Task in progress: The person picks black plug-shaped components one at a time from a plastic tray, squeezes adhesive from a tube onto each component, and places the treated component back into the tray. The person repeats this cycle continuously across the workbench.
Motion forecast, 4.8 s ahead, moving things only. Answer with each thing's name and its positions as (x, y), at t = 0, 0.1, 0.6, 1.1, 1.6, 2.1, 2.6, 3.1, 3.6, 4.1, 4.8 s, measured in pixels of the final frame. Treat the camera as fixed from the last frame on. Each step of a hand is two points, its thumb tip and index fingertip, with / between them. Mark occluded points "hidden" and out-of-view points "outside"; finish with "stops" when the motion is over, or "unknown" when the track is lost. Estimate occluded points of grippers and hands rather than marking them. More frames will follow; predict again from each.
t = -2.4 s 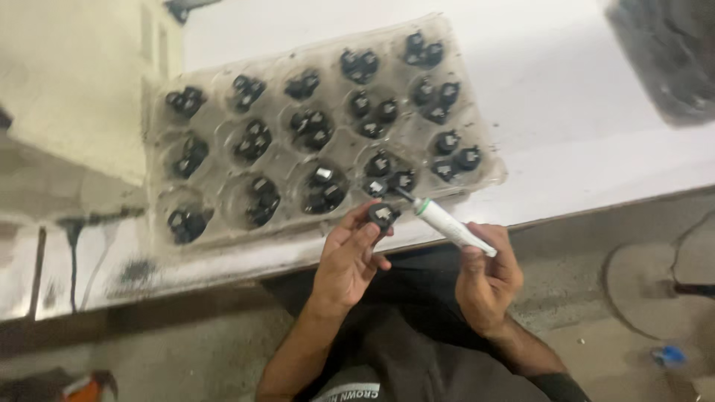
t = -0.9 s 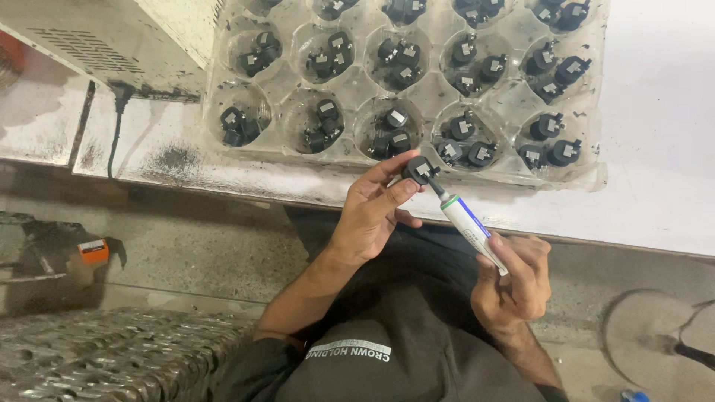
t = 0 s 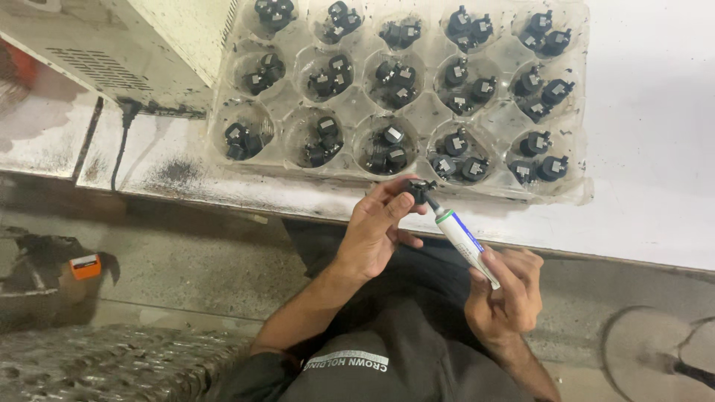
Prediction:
white adhesive tube: (464, 242) (465, 241) (523, 216) (491, 220) (470, 239) (469, 237) (468, 237) (467, 236) (467, 237) (469, 239) (484, 235)
black plug-shaped component: (417, 191) (421, 194) (418, 194) (410, 188) (419, 194) (421, 195) (421, 195) (420, 194) (419, 195) (419, 194) (392, 35)
left hand: (405, 200)/(415, 181) (408, 200)/(417, 186) (404, 199)/(407, 192) (396, 195)/(398, 185) (407, 203)/(409, 189) (409, 205)/(411, 192) (410, 205)/(412, 193) (409, 203)/(411, 190) (410, 202)/(413, 191) (400, 193)/(410, 200) (399, 40)/(389, 23)
right hand: (473, 262)/(488, 254) (477, 262)/(490, 254) (553, 242)/(541, 216) (523, 250)/(513, 222) (486, 263)/(496, 243) (483, 260)/(494, 242) (484, 258)/(494, 244) (483, 258)/(492, 243) (483, 259)/(493, 242) (486, 262)/(495, 246) (505, 260)/(513, 241)

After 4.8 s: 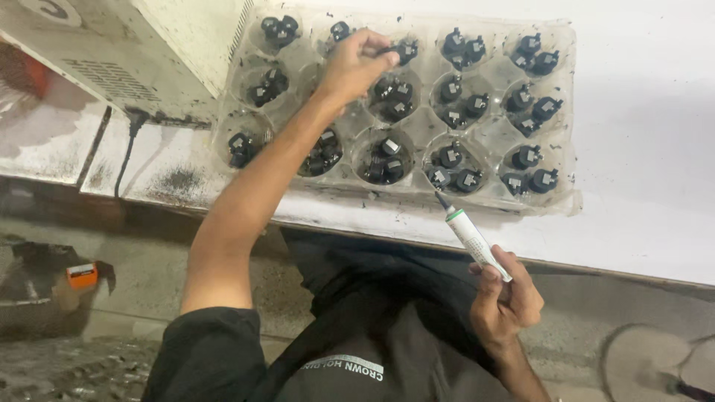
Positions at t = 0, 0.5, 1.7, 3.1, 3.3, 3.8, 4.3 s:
white adhesive tube: (474, 241) (484, 238) (535, 229) (514, 232) (495, 234) (452, 237) (449, 236)
black plug-shaped component: (387, 51) (397, 33) stops
black plug-shaped component: hidden hidden (391, 45) (449, 219) (414, 179) (390, 170) (388, 175)
left hand: (394, 56)/(385, 41) (403, 33)/(397, 32) (392, 55)/(382, 39) (441, 228)/(448, 205) (407, 194)/(413, 169) (391, 191)/(398, 163) (391, 196)/(396, 167)
right hand: (493, 266)/(501, 248) (503, 265)/(511, 246) (560, 263)/(558, 237) (526, 257)/(533, 236) (510, 257)/(520, 238) (465, 255)/(476, 242) (463, 255)/(472, 245)

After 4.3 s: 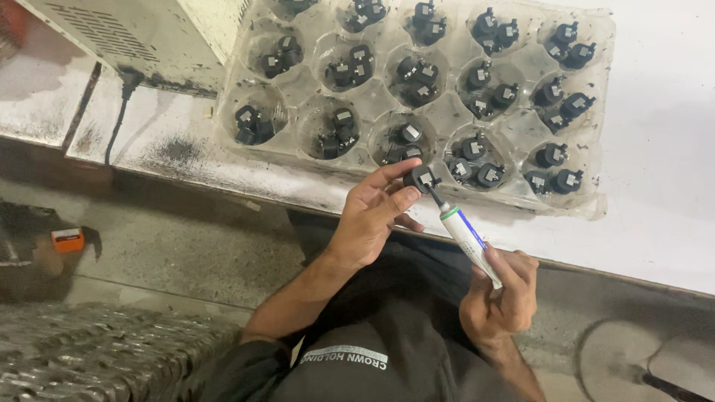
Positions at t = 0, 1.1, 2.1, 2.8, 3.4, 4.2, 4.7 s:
white adhesive tube: (467, 239) (480, 248) (470, 241) (467, 247) (501, 240) (530, 233) (542, 234)
black plug-shaped component: (421, 179) (426, 193) (427, 197) (422, 196) (403, 13) (421, 31) (428, 31)
left hand: (411, 194)/(418, 163) (415, 199)/(418, 192) (416, 201)/(416, 195) (405, 195)/(408, 201) (401, 27)/(403, 1) (386, 22)/(413, 22) (411, 31)/(424, 36)
right hand: (479, 259)/(492, 251) (488, 267)/(500, 262) (478, 261)/(492, 255) (475, 266)/(487, 261) (511, 262)/(524, 253) (544, 260)/(557, 248) (557, 263)/(569, 248)

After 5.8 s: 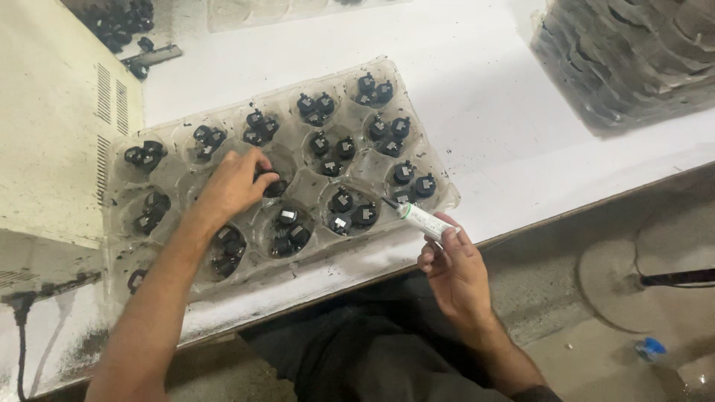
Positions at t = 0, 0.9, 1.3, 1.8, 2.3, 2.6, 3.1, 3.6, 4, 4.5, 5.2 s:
white adhesive tube: (428, 223) (376, 219) (369, 277) (360, 276) (364, 279) (361, 278) (378, 275) (365, 275) (368, 277) (384, 260) (420, 238)
black plug-shaped component: (268, 179) (375, 275) (301, 242) (301, 246) (302, 247) (309, 248) (316, 256) (316, 258) (318, 259) (266, 198) (279, 170)
black plug-shaped component: (227, 186) (227, 186) (227, 186) (227, 186) (227, 186) (227, 186) (227, 186) (227, 186) (227, 186) (227, 186) (255, 173)
left hand: (274, 177)/(263, 165) (379, 294)/(369, 261) (300, 264)/(290, 234) (303, 267)/(290, 237) (303, 268)/(292, 238) (307, 265)/(300, 240) (308, 267)/(308, 261) (306, 270)/(310, 261) (308, 270)/(312, 261) (275, 208)/(265, 194) (261, 178)/(261, 169)
right hand: (453, 231)/(437, 216) (401, 242)/(398, 215) (390, 285)/(389, 271) (380, 284)/(378, 272) (385, 287)/(380, 276) (383, 287)/(379, 276) (403, 282)/(397, 274) (386, 286)/(385, 273) (388, 287)/(388, 274) (404, 269)/(403, 253) (443, 255)/(437, 232)

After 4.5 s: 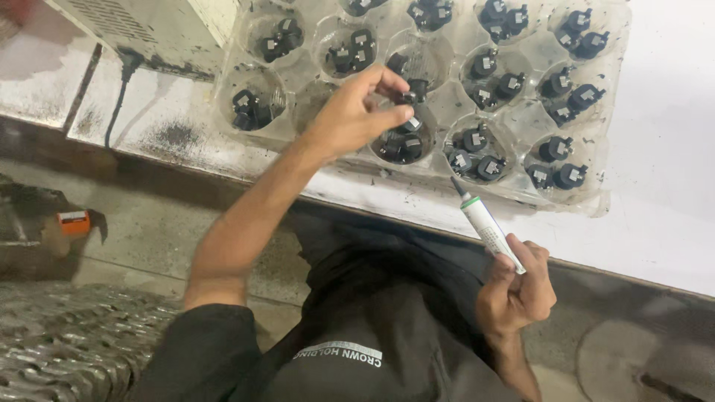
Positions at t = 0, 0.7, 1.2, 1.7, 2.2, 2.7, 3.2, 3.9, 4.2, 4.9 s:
white adhesive tube: (488, 230) (536, 231) (496, 237) (502, 234) (480, 247) (467, 252) stops
black plug-shaped component: (406, 97) (430, 74) stops
black plug-shaped component: (397, 64) (404, 64) (416, 185) (476, 280) (422, 186) (410, 200) (403, 196) (406, 199) (414, 202) (416, 198)
left hand: (410, 113)/(406, 92) (397, 73)/(403, 62) (421, 194)/(410, 174) (462, 285)/(473, 262) (407, 200)/(417, 172) (399, 210)/(408, 182) (387, 210)/(398, 184) (389, 212)/(401, 186) (403, 214)/(410, 186) (403, 210)/(411, 184)
right hand: (505, 251)/(513, 235) (554, 263)/(556, 236) (506, 261)/(526, 245) (511, 263)/(528, 246) (489, 275)/(505, 259) (474, 276)/(492, 267) (464, 278)/(488, 269) (465, 277)/(491, 267) (470, 276)/(489, 265) (476, 274)/(490, 260)

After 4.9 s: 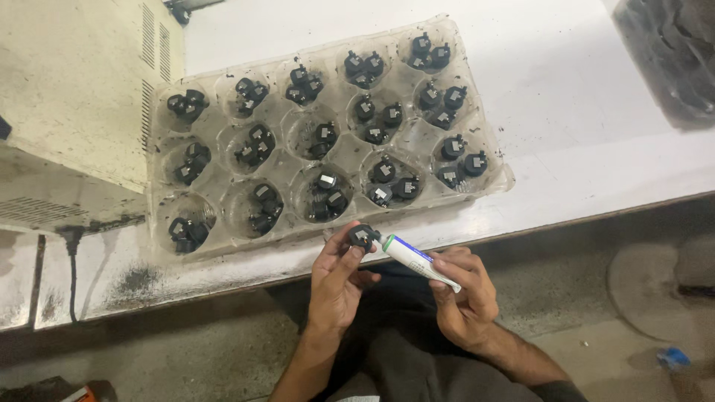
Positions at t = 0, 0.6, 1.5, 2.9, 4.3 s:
white adhesive tube: (416, 260) (416, 261) (404, 258) (412, 260) (443, 218)
black plug-shaped component: (362, 237) (351, 225) (351, 222) (357, 233) (357, 235)
left hand: (356, 252)/(355, 226) (348, 241)/(345, 212) (349, 239)/(342, 212) (347, 243)/(348, 230) (346, 244)/(347, 234)
right hand: (434, 281)/(437, 264) (434, 274)/(438, 265) (424, 270)/(423, 265) (429, 272)/(432, 266) (464, 235)/(453, 213)

